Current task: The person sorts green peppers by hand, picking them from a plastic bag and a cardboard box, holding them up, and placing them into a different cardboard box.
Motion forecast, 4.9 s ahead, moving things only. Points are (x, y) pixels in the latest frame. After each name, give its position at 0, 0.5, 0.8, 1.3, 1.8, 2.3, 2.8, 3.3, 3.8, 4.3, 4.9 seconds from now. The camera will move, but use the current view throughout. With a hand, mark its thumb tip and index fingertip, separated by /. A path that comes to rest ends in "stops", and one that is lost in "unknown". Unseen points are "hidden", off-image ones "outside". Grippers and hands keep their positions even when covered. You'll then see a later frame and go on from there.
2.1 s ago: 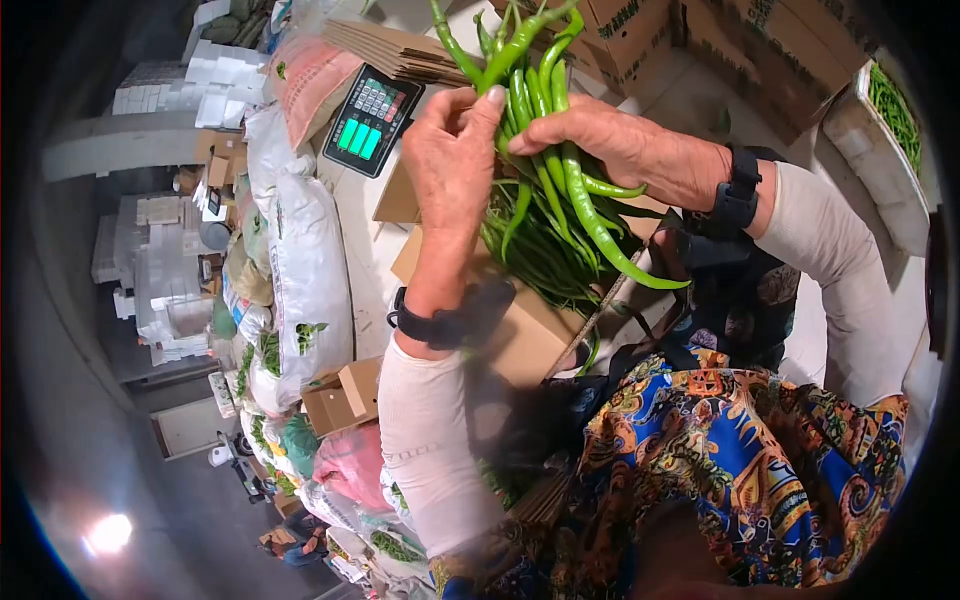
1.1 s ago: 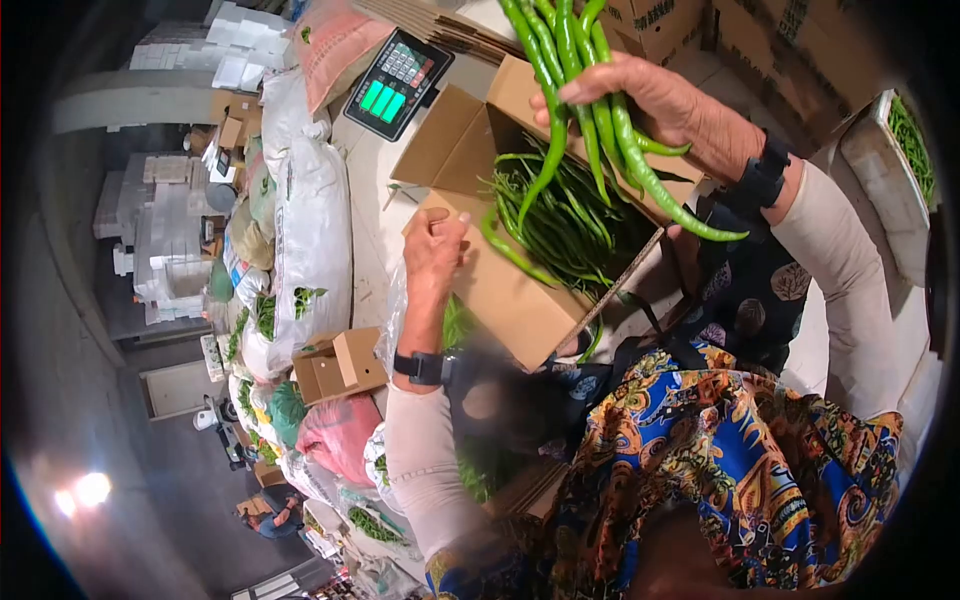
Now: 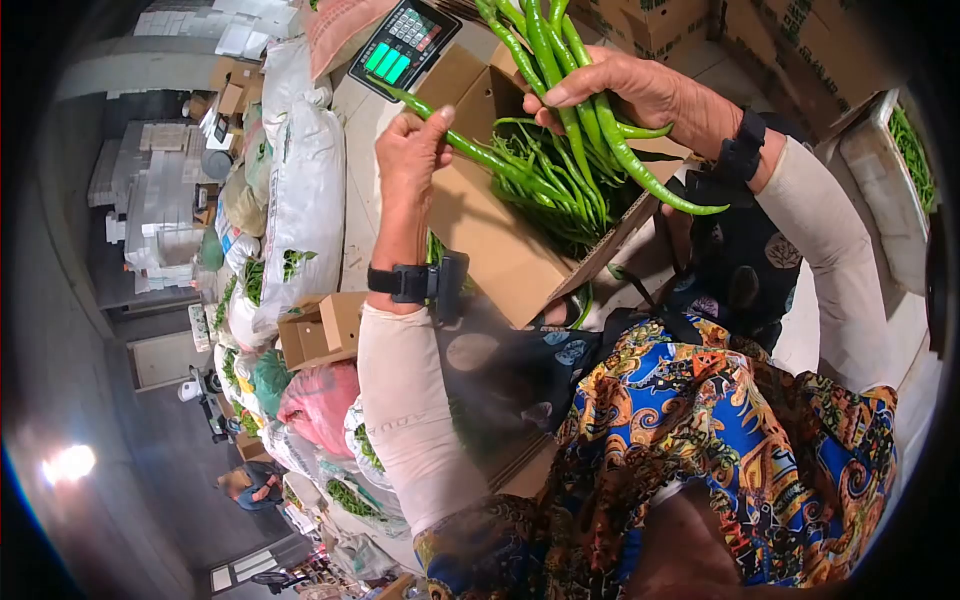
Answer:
bunch of green peppers: (573, 90) (552, 95) (570, 102) (557, 107) (575, 86) (556, 93) (584, 75) (590, 88) (567, 102) (568, 110) (580, 92)
long green pepper: hidden (522, 92) (486, 137) hidden hidden hidden hidden hidden hidden hidden hidden
long green pepper: hidden hidden hidden (525, 104) (474, 150) hidden hidden hidden hidden hidden hidden
long green pepper: hidden hidden hidden hidden hidden (513, 84) (458, 120) (480, 172) (508, 194) hidden hidden
long green pepper: hidden hidden hidden hidden hidden hidden hidden hidden (530, 89) (540, 129) (495, 140)
left hand: (449, 109)/(436, 127) (511, 70)/(493, 77) (459, 94)/(460, 107) (470, 103)/(467, 113) (444, 113)/(448, 112) (466, 118)/(459, 121) (422, 100)/(424, 91) (452, 135)/(451, 122) (517, 83)/(506, 81) (548, 102)/(532, 99) (478, 120)/(481, 108)
right hand: (555, 97)/(535, 88) (525, 126)/(511, 107) (534, 106)/(525, 100) (538, 123)/(512, 102) (550, 92)/(529, 80) (537, 116)/(513, 93) (554, 52)/(534, 46) (566, 55)/(549, 52) (533, 114)/(529, 104) (553, 120)/(540, 115) (549, 73)/(527, 68)

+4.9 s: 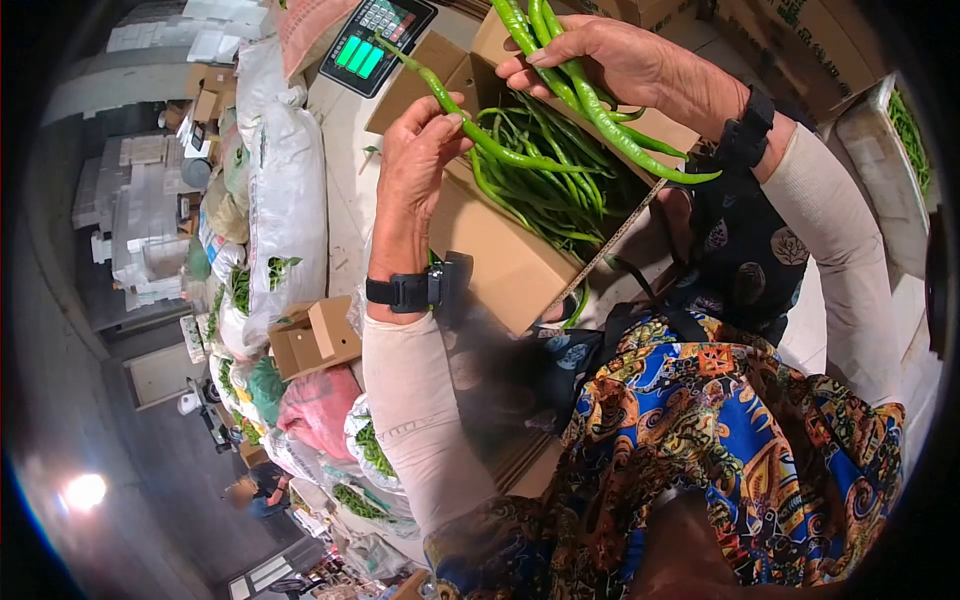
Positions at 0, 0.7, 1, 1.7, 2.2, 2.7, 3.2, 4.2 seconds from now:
bunch of green peppers: (573, 78) (581, 63) (592, 59) (564, 54) (593, 60) (556, 58) (516, 83) (504, 118)
long green pepper: (540, 63) (507, 98) (478, 122) hidden hidden hidden hidden hidden
long green pepper: hidden (592, 102) (615, 99) (535, 50) (468, 90) (540, 156) hidden hidden
left hand: (457, 114)/(459, 100) (492, 65)/(487, 64) (451, 80)/(455, 67) (551, 57)/(540, 43) (460, 82)/(459, 73) (491, 76)/(478, 74) (521, 69)/(500, 50) (464, 52)/(451, 54)
right hand: (536, 57)/(510, 52) (544, 48)/(520, 41) (548, 7)/(518, 14) (529, 20)/(504, 28) outside (527, 63)/(510, 52) (535, 79)/(521, 81) (527, 132)/(517, 143)

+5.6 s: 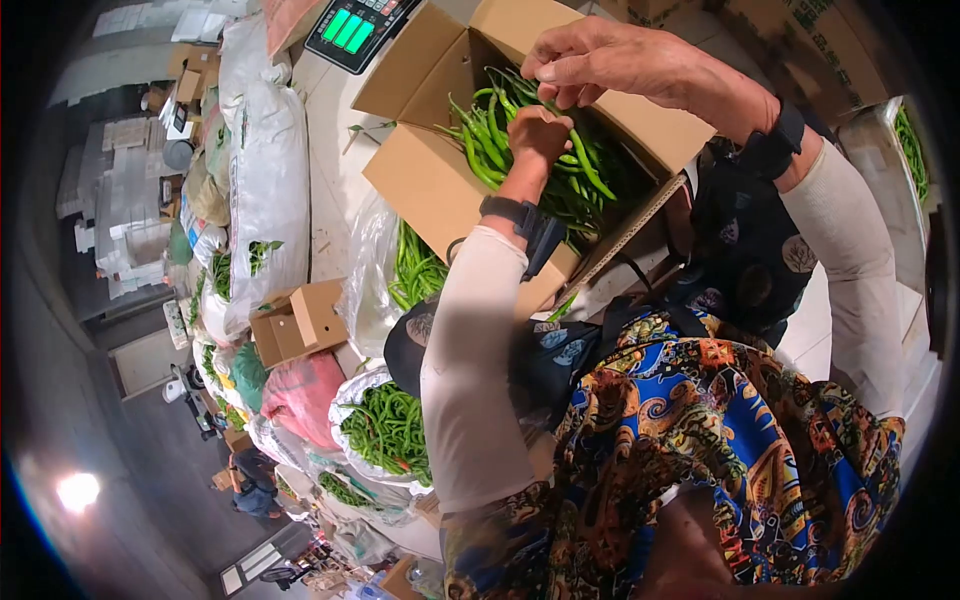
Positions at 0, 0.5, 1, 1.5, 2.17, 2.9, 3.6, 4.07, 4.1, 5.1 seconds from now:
bunch of green peppers: (570, 142) (552, 137) (535, 121) stops
clear plastic bag of peppers: (398, 270) (398, 270) (398, 270) (398, 270) (411, 261) (416, 260) (421, 260) (425, 261) (427, 262) (415, 275)
left hand: (568, 119)/(558, 126) (535, 108)/(516, 108) (363, 217)/(373, 215) (419, 246)/(418, 243) (414, 209)/(407, 209) (419, 218)/(411, 220) (416, 205)/(415, 206) (415, 206)/(411, 204) (416, 204)/(412, 202) (376, 258)/(384, 243)
right hand: (539, 77)/(535, 79) (536, 60)/(537, 75) (538, 156)/(533, 135) (516, 160)/(523, 145) (501, 128)/(532, 116) (496, 146)/(528, 130) (491, 155)/(519, 142) (487, 159)/(515, 148) stops

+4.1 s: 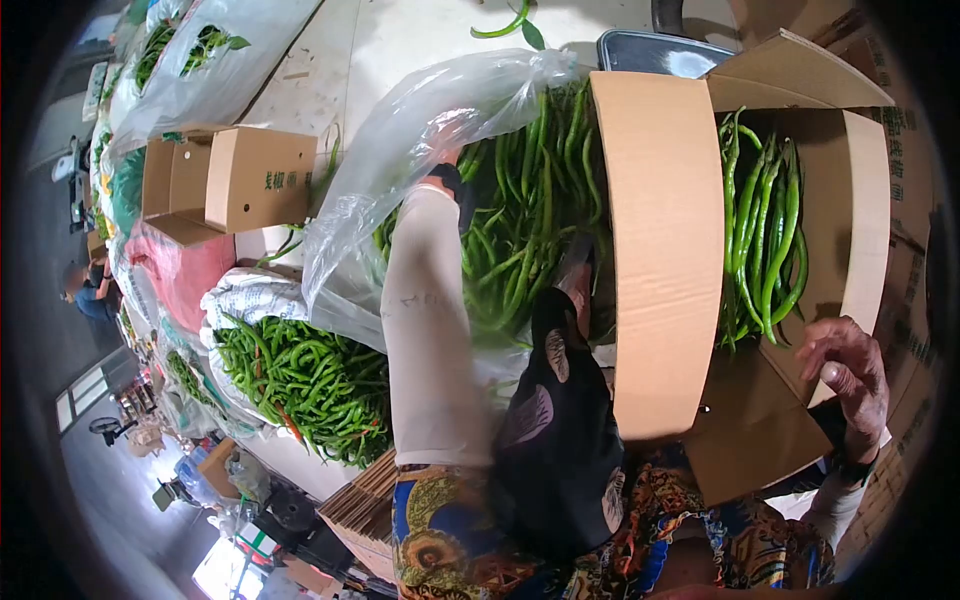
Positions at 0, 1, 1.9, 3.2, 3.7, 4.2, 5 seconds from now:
clear plastic bag of peppers: (468, 213) (453, 232) (464, 241) (460, 510) (460, 510) (460, 510) (445, 244)
bunch of green peppers: hidden hidden (417, 198) (340, 402) (807, 588) (879, 495) (880, 333)
left hand: (486, 113)/(472, 100) (389, 153)/(410, 136) (424, 153)/(407, 122) (359, 412)/(359, 332) unknown
right hand: (827, 372)/(813, 332) (831, 375)/(814, 336) (814, 363)/(805, 325) (852, 466)/(837, 419) unknown

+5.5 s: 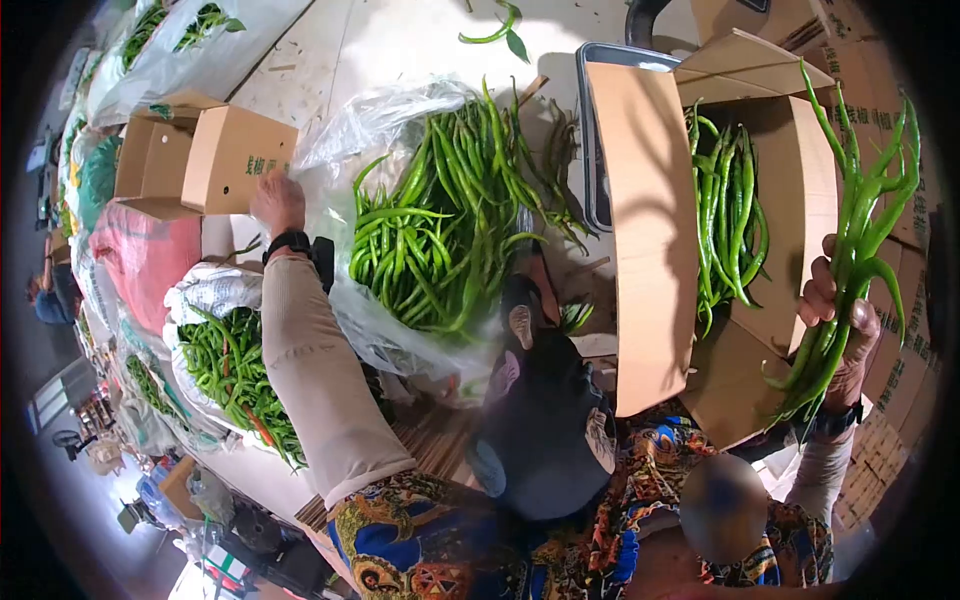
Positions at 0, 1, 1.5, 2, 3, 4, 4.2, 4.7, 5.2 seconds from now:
clear plastic bag of peppers: (427, 225) (889, 445) stops
bunch of green peppers: (847, 262) (894, 344) (885, 367) (882, 383) (862, 369) (820, 386) (869, 347) (868, 378) (856, 348)
long green pepper: hidden (908, 300) (910, 345) (907, 358) (916, 385) hidden hidden hidden hidden
thick green pepper: hidden hidden hidden hidden hidden hidden hidden (864, 385) (862, 348)
curved green pepper: (873, 270) (899, 337) (886, 367) (885, 382) (875, 347) hidden hidden (886, 354) (861, 337)
left hand: (283, 177)/(281, 179) (906, 324)/(897, 281) unknown
right hand: (857, 308)/(826, 237) (892, 367)/(885, 320) (876, 406)/(862, 377) (874, 417)/(858, 404) (862, 386)/(850, 359) (856, 360)/(841, 357) (862, 379)/(859, 361) (876, 389)/(879, 339) (857, 357)/(852, 332)

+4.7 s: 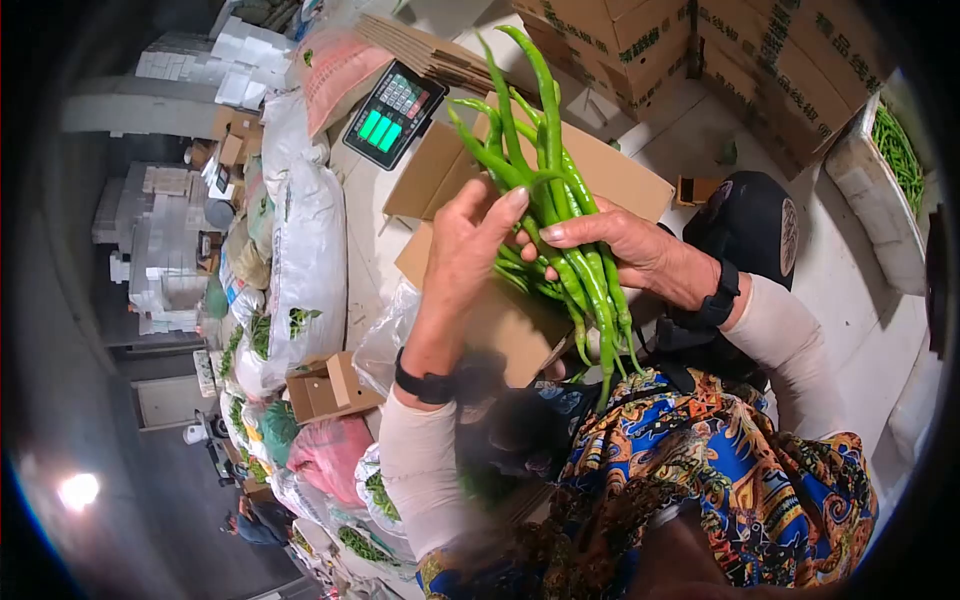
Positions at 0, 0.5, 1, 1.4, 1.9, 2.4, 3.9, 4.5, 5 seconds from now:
bunch of green peppers: (567, 225) (561, 219) (559, 215) (564, 221) (562, 223) (599, 207) (610, 191) (616, 203) (621, 202)
thick green pepper: (543, 247) (518, 234) (492, 234) (438, 258) (436, 258) (425, 257) hidden hidden hidden
long green pepper: hidden hidden (514, 211) (509, 218) (502, 227) (483, 254) hidden hidden hidden
curved green pepper: (558, 187) (545, 212) (547, 226) (552, 235) (555, 239) (576, 192) (583, 188) (511, 209) (496, 196)
left hand: (511, 190)/(514, 188) (503, 195)/(506, 187) (482, 207)/(482, 185) (426, 202)/(450, 175) (424, 199)/(432, 190) (432, 201)/(434, 193) (585, 238)/(592, 239) (471, 218)/(462, 214) (444, 231)/(437, 234)
right hand: (552, 232)/(523, 206) (550, 231)/(535, 226) (548, 248)/(533, 235) (557, 261)/(537, 251) (559, 260)/(538, 249) (578, 209)/(565, 209) (589, 179)/(573, 174) (586, 193)/(578, 181) (595, 194)/(587, 184)

